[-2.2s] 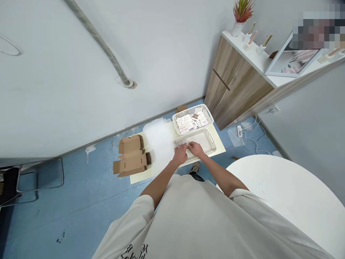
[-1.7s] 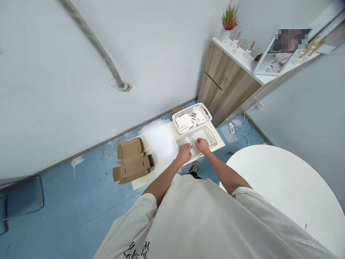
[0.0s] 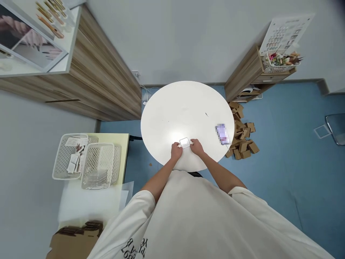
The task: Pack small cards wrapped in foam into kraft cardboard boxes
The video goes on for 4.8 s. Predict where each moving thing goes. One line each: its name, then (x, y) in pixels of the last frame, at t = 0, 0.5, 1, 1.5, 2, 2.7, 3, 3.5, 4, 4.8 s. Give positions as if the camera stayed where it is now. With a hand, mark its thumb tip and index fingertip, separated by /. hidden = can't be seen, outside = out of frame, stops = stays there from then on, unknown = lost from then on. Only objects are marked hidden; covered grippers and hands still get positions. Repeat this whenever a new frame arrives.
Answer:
left hand: (181, 149)/(180, 145) (181, 151)/(181, 145) (178, 144)/(178, 142) (179, 141)/(180, 141) (179, 144)/(178, 139) (175, 148)/(175, 143) (154, 148)/(155, 144) (101, 165)/(102, 160) (68, 159)/(69, 155) (75, 155)/(71, 153)

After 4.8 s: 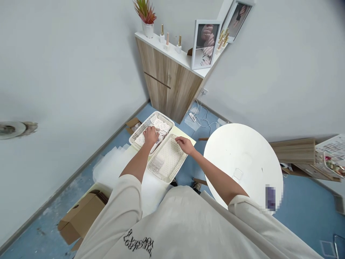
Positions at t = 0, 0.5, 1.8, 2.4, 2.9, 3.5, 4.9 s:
small press-on nail card: hidden hidden (241, 178) (238, 183) (240, 182) (237, 180) (234, 179)
left hand: (159, 134)/(156, 130) (157, 135)/(156, 128) (240, 181)/(240, 172) (235, 182)/(233, 175) (241, 176)/(239, 168) (235, 185)/(238, 177) (210, 197)/(211, 189)
right hand: (179, 141)/(175, 140) (181, 142)/(177, 141) (249, 183)/(247, 183) (245, 187)/(242, 186) (251, 178)/(248, 175) (245, 189)/(243, 182) (218, 194)/(214, 186)

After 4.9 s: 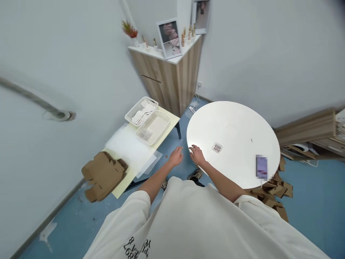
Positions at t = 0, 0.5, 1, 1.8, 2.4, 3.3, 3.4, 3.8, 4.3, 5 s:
clear plastic case: (217, 147) (217, 147) (217, 147) (217, 147) (217, 147) (217, 147) (217, 147) (217, 147) (213, 146) (229, 150)
small press-on nail card: (217, 147) (217, 147) (217, 147) (217, 147) (217, 147) hidden hidden hidden hidden (229, 150)
white foam sheet: (128, 146) (128, 146) (128, 146) (129, 150) (167, 143) (222, 144) (224, 145) (228, 148) stops
left hand: (182, 154)/(184, 148) (141, 172)/(143, 164) (138, 173)/(140, 164) (135, 168)/(136, 160) (165, 153)/(164, 144) (211, 149)/(212, 143) (212, 150)/(213, 144) (213, 148)/(219, 145) (210, 146)/(214, 144) (225, 150)/(231, 148)
right hand: (192, 153)/(189, 148) (154, 169)/(152, 165) (148, 162)/(150, 159) (138, 158)/(135, 155) (182, 147)/(182, 141) (235, 153)/(238, 150) (237, 156)/(240, 153) (233, 164)/(234, 159) (230, 165)/(229, 159) (228, 164)/(227, 160)

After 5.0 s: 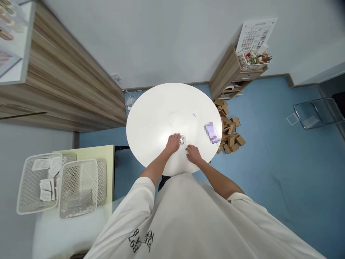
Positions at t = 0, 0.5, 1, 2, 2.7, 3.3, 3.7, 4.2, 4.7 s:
white foam sheet: (181, 136) (181, 136) (180, 139) (179, 141) (176, 141) (174, 139) (177, 141) (175, 140) (171, 141)
left hand: (178, 145)/(182, 138) (179, 144)/(183, 139) (181, 156)/(179, 146) (177, 151)/(181, 145) (176, 154)/(177, 150) (174, 148)/(177, 139) (176, 149)/(177, 139) (170, 156)/(175, 147) (166, 153)/(166, 146)
right hand: (188, 154)/(186, 150) (189, 153)/(186, 151) (189, 150)/(188, 150) (188, 143)/(187, 142) (182, 152)/(179, 151) (178, 141)/(177, 139) (186, 143)/(191, 139) (184, 144)/(186, 143) (177, 147)/(176, 144)

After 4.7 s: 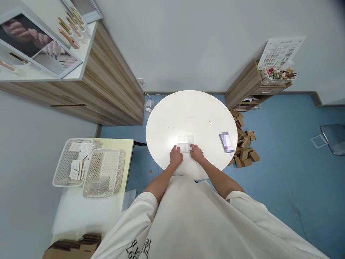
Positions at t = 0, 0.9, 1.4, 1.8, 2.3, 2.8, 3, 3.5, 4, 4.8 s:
white foam sheet: (185, 144) (186, 143) (188, 142) (190, 141) (190, 141) (188, 145) (188, 146) (187, 143) (177, 144) (161, 145)
left hand: (181, 154)/(181, 148) (183, 148)/(178, 146) (186, 149)/(182, 145) (189, 150)/(189, 146) (185, 152)/(190, 145) (188, 157)/(190, 150) (188, 155)/(188, 149) (187, 154)/(186, 145) (177, 153)/(175, 145) (157, 157)/(157, 149)
right hand: (191, 150)/(190, 148) (192, 152)/(190, 146) (192, 152)/(190, 146) (194, 152)/(191, 145) (195, 154)/(190, 149) (194, 156)/(190, 152) (192, 154)/(190, 151) (191, 145)/(190, 141) (180, 149)/(180, 144) (166, 154)/(165, 148)

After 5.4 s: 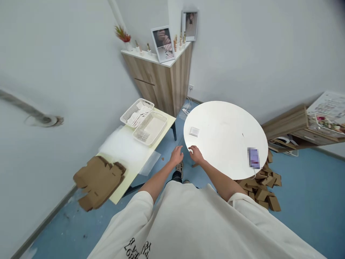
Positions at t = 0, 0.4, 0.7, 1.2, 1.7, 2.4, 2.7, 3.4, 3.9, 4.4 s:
flat kraft cardboard box: (97, 183) (97, 183) (97, 183) (103, 177) (104, 177) (86, 173) (101, 150) (196, 138) (217, 142) (220, 139)
left hand: (182, 152)/(183, 146) (155, 169)/(154, 161) (125, 184)/(122, 175) (103, 202)/(101, 194) (95, 204)/(98, 197) (66, 205)/(72, 190) (86, 185)/(90, 171) (185, 157)/(193, 149) (203, 149)/(213, 148) (206, 144)/(213, 146)
right hand: (191, 152)/(189, 148) (168, 162)/(165, 159) (142, 173)/(139, 171) (112, 188)/(110, 185) (108, 187)/(111, 185) (89, 180)/(82, 177) (109, 165)/(100, 158) (205, 155)/(200, 146) (222, 156)/(219, 150) (222, 153)/(219, 150)

